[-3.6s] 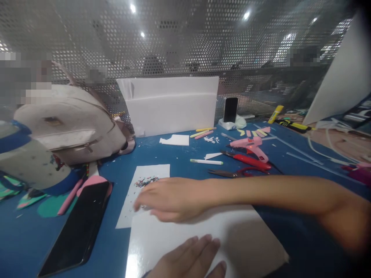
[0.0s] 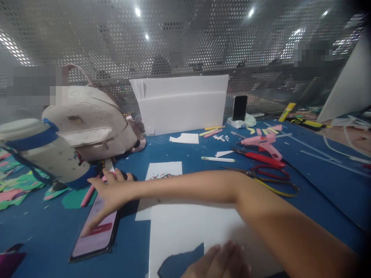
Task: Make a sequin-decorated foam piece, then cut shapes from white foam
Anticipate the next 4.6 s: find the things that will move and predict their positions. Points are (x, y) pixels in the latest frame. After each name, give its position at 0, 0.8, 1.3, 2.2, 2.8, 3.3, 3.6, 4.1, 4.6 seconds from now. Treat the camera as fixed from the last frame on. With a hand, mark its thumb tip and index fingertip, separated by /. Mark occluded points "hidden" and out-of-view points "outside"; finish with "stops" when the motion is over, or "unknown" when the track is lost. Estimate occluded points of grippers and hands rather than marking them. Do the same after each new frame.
right hand: (76, 239)/(87, 180) (171, 176)/(159, 172) outside/(182, 272) (186, 253)/(184, 270) (188, 219)/(181, 223) (195, 199)/(188, 204) (228, 185)/(218, 193) (283, 165)/(270, 161) (272, 164)/(264, 161)

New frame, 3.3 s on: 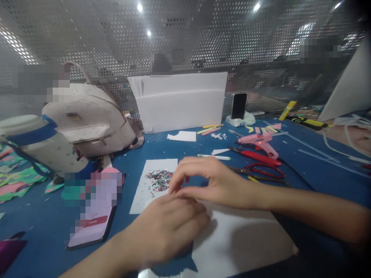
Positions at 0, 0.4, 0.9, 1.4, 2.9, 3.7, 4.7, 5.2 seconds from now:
large white foam sheet with fish-shaped cutout: (217, 225) (217, 225) (217, 225) (217, 225) (217, 225) (218, 223) (278, 253) (271, 247)
red utility knife: (259, 158) (259, 158) (259, 158) (259, 158) (272, 160) (264, 170) (326, 174) (323, 168)
left hand: (194, 229)/(210, 220) (172, 188)/(181, 191) (179, 202)/(191, 196) (170, 204)/(183, 195) (185, 259)/(190, 197) (176, 242)/(193, 201) (216, 226)/(269, 209) outside/(267, 272)
right hand: (181, 193)/(173, 198) (213, 181)/(203, 188) (274, 163)/(263, 159) (267, 162)/(259, 159) (274, 163)/(267, 153) (268, 175)/(257, 164) (304, 170)/(280, 155) (284, 178)/(284, 172)

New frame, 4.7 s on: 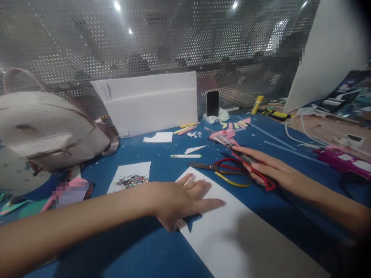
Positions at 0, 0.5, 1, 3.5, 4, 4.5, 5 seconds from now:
red utility knife: (252, 166) (245, 162) (199, 187) (181, 208) (181, 210) (185, 201) (180, 196)
left hand: (176, 225)/(222, 202) outside/(211, 262) (175, 263)/(189, 248) unknown
right hand: (251, 162)/(236, 149) (232, 172)/(235, 166) (193, 200)/(189, 187) (176, 214)/(173, 212) (175, 213)/(173, 214) (175, 206)/(169, 193) (171, 199)/(162, 188)

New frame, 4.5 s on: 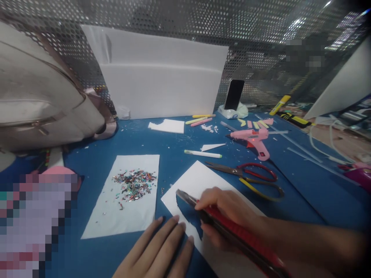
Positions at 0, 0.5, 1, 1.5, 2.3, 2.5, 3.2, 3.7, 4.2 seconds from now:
red utility knife: (232, 232) (220, 219) (219, 216) (212, 227) (214, 226) (214, 226) (224, 229) (234, 223) (233, 223)
left hand: (182, 269)/(193, 239) (179, 261)/(190, 231) (180, 257)/(187, 223) (178, 255)/(183, 219) (179, 254)/(183, 217) (178, 253)/(182, 219) (178, 252)/(182, 220) (172, 251)/(182, 229) (174, 262)/(186, 235)
right hand: (206, 228)/(199, 210) (196, 214)/(186, 199) (196, 211)/(184, 197) (194, 217)/(184, 208) (202, 216)/(188, 211) (204, 215)/(188, 211) (208, 219)/(195, 212) (207, 218)/(194, 205) (205, 216)/(194, 205)

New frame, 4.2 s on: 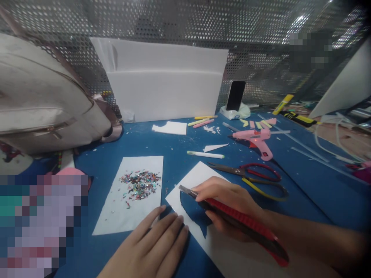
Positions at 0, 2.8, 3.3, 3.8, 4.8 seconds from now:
red utility knife: (235, 220) (203, 172) (204, 171) (206, 168) (215, 162)
left hand: (179, 257)/(191, 232) (175, 247)/(194, 231) unknown
right hand: (209, 214)/(197, 203) (191, 186)/(191, 189) (194, 184)/(194, 186) (196, 180)/(196, 186) (203, 171)/(205, 172)

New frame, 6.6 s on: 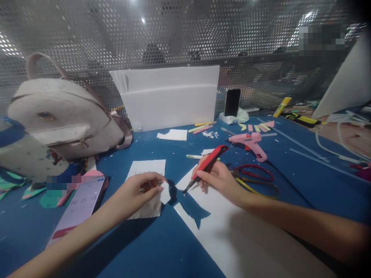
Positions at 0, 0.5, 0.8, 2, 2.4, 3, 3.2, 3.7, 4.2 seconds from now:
red utility knife: (206, 164) (222, 186) (225, 205) (215, 259) (215, 262) (211, 257) (211, 255) (215, 248) (211, 249)
small white foam piece: (165, 192) (168, 204) (172, 240) (175, 235) stops
left hand: (163, 186)/(166, 186) (166, 198)/(165, 194) (168, 231)/(166, 220) (164, 264)/(176, 251) unknown
right hand: (196, 171)/(199, 173) (197, 186)/(193, 188) (199, 201)/(193, 202) (200, 259)/(185, 247) (198, 260)/(187, 255) (196, 254)/(186, 251) (196, 253)/(188, 253) (196, 242)/(186, 247) (190, 243)/(191, 247)

